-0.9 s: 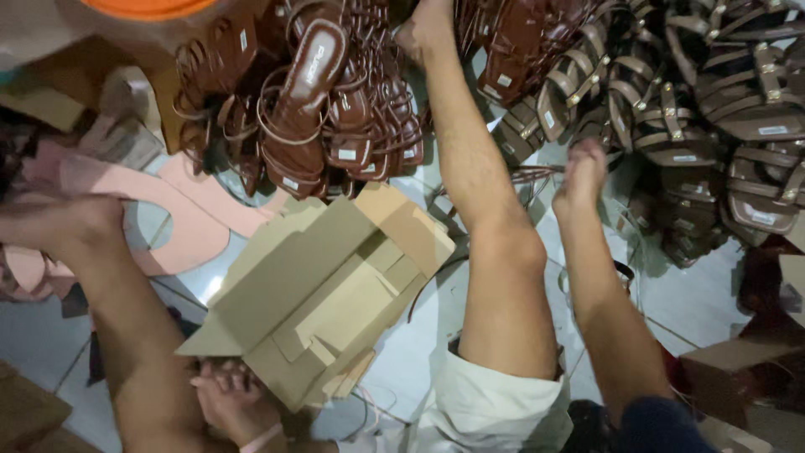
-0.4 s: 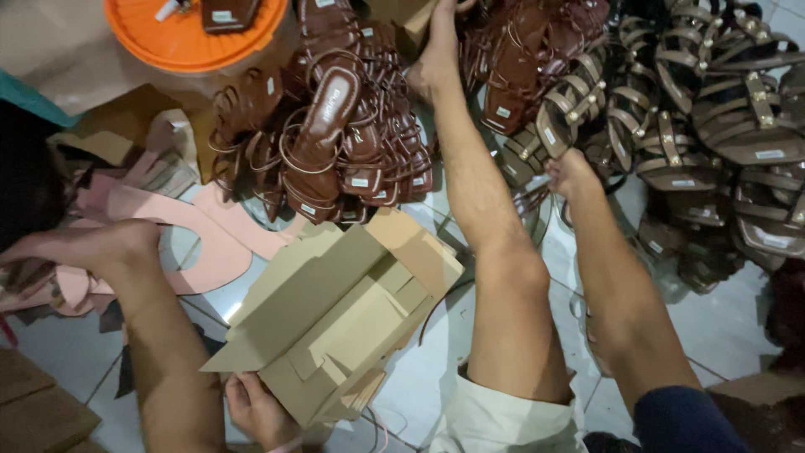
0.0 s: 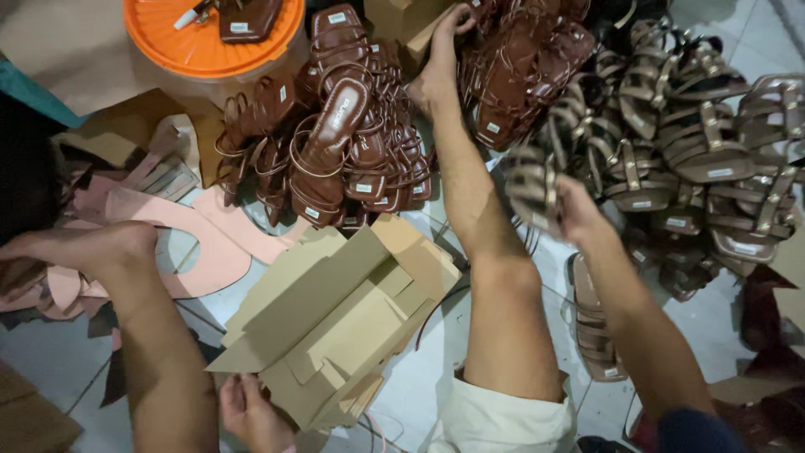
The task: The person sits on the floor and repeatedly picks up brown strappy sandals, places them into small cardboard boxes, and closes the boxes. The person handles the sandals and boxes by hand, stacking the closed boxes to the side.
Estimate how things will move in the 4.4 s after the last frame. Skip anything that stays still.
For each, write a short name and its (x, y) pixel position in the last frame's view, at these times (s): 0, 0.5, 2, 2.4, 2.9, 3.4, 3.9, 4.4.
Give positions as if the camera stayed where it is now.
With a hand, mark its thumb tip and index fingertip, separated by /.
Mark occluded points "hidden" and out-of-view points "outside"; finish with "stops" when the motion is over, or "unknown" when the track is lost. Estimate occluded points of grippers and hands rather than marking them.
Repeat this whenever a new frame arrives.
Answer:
brown studded strappy sandal: hidden (446, 352) (398, 393) (409, 392) (411, 388) (354, 422) (349, 391) (352, 386)
brown studded strappy sandal: (533, 186) (533, 267) (485, 335) (484, 344) (485, 340) (474, 327) (444, 314) (446, 311)
left hand: (244, 375)/(240, 369) (382, 416)/(355, 371) (340, 423)/(339, 416) (344, 430)/(348, 417) (342, 435)/(350, 426) outside/(290, 397) outside/(274, 410) (266, 446)/(284, 398)
right hand: (553, 180)/(530, 176) (513, 328)/(489, 297) (531, 298)/(513, 288) (532, 298)/(519, 295) (533, 303)/(522, 297) (493, 299)/(482, 305) (461, 303)/(464, 314) (460, 296)/(460, 309)

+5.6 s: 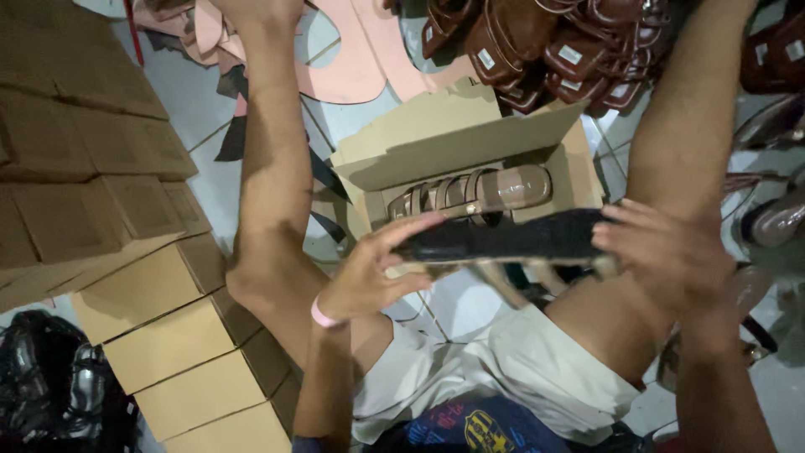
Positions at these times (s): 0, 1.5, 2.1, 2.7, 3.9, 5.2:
brown studded strappy sandal: (503, 242) (469, 192) (468, 187) (462, 187) (449, 179) hidden
left hand: (430, 277)/(432, 212) (405, 222)/(401, 209) (385, 217)/(399, 207) (386, 232)/(401, 200) (405, 222)/(375, 172) (418, 222)/(425, 207)
right hand: (620, 250)/(610, 237) (535, 202)/(527, 179) (553, 204)/(528, 173) (544, 201)/(521, 156) (406, 152)/(373, 99) (521, 202)/(480, 193)

